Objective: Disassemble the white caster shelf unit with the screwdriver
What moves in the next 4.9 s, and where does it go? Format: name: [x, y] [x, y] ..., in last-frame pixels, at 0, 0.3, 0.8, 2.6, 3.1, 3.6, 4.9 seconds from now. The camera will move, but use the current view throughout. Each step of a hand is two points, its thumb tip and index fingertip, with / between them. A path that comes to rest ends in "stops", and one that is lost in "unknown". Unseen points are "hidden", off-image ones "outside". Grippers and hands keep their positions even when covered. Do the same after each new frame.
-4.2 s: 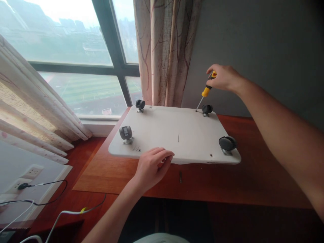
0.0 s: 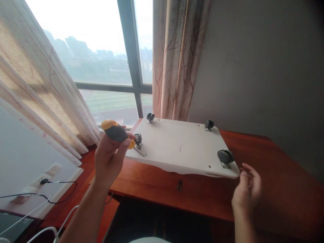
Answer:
yellow and black screwdriver: [123, 138] [130, 134] [131, 136] [134, 133] [137, 128] [139, 128] [141, 130]
left hand: [131, 139]/[125, 130] [137, 135]/[131, 127] [137, 139]/[132, 127] [140, 133]/[136, 127] [145, 128]/[141, 121] [133, 117]/[141, 113] [140, 118]/[140, 115]
right hand: [244, 172]/[246, 164] [239, 174]/[238, 164] stops

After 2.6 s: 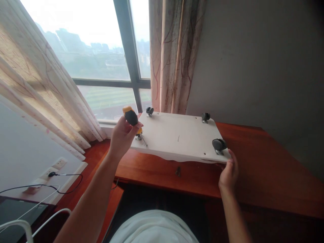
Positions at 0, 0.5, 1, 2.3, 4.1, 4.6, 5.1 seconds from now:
yellow and black screwdriver: [135, 125] [138, 120] [140, 119] stops
left hand: [141, 124]/[137, 120] [145, 120]/[141, 114] [134, 109]/[141, 106] [140, 110]/[140, 107] [134, 108]/[143, 109] stops

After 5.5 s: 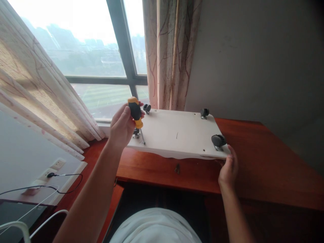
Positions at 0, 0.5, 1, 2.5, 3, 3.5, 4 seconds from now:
yellow and black screwdriver: [137, 117] [139, 117] [139, 118] [133, 114] [134, 116] [112, 110] [110, 115]
dark metal screw: [144, 144] [144, 144] [145, 143] [145, 143] [144, 143] [144, 139] [153, 140]
left hand: [129, 106]/[137, 105] [132, 107]/[138, 104] [133, 108]/[140, 105] [135, 107]/[132, 101] [131, 107]/[134, 102] [90, 96]/[100, 95] [87, 101]/[99, 102]

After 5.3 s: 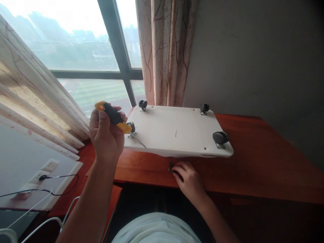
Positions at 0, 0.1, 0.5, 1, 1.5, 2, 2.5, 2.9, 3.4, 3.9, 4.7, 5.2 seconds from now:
yellow and black screwdriver: [118, 122] [121, 119] [127, 113] [128, 113] [128, 111] [146, 85] [149, 87] stops
dark metal screw: [170, 167] [167, 166] [159, 160] [162, 164] [165, 167] stops
left hand: [102, 110]/[110, 109] [105, 108]/[112, 107] [113, 100]/[119, 99] [113, 100]/[119, 100] [115, 97]/[120, 98] [148, 76]/[144, 72] [151, 79]/[147, 75] [152, 80]/[147, 76] [154, 81]/[148, 74] [149, 80]/[147, 74] [151, 84]/[149, 74] [153, 82]/[152, 73]
right hand: [177, 172]/[172, 172] [175, 173]/[170, 172] [178, 171]/[173, 168] [177, 169]/[170, 166] [168, 171]/[162, 170] [192, 162]/[188, 158] [194, 163]/[190, 159] [194, 163]/[190, 159] [200, 163]/[197, 159] [226, 160]/[226, 159] [232, 152]/[229, 145] [232, 152]/[229, 145]

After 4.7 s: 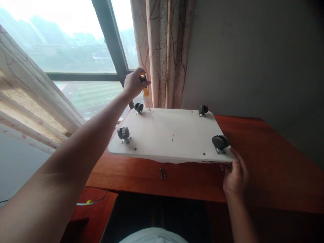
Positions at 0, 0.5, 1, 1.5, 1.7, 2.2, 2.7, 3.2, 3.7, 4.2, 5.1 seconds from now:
left hand: [147, 86]/[145, 75] [149, 84]/[148, 74] [149, 83]/[152, 74] [149, 84]/[152, 73] [149, 84]/[149, 73] [147, 85]/[146, 74] unknown

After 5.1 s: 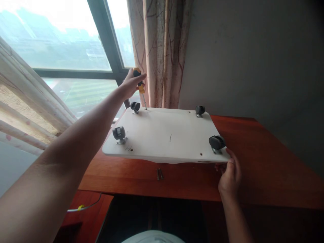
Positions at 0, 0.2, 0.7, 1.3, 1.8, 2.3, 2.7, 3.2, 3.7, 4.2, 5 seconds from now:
yellow and black screwdriver: [140, 84] [142, 84] [144, 85] [144, 85] [142, 85] [141, 85] [143, 84] [143, 83] [142, 83] [130, 80] [121, 83]
dark metal screw: [146, 109] [147, 109] [146, 109] [146, 109] [146, 109] [146, 109] [146, 108] [146, 108] [145, 109] [145, 109] [151, 120]
left hand: [145, 75]/[140, 73] [143, 71]/[143, 74] [142, 67]/[145, 75] [142, 64]/[145, 75] [146, 67]/[143, 73] [144, 68]/[143, 72] [145, 70]/[142, 74] [146, 74]/[143, 75] [147, 80]/[142, 77] [134, 76]/[123, 74] [125, 78]/[111, 74]
right hand: [230, 159]/[226, 150] [230, 159]/[226, 150] [230, 159]/[226, 150] [230, 159]/[226, 150] [230, 159]/[226, 150] [230, 158]/[226, 150] [230, 159]/[226, 150] [230, 159]/[226, 150] [224, 139]/[222, 128] [146, 110]/[150, 107] [152, 118]/[152, 119]

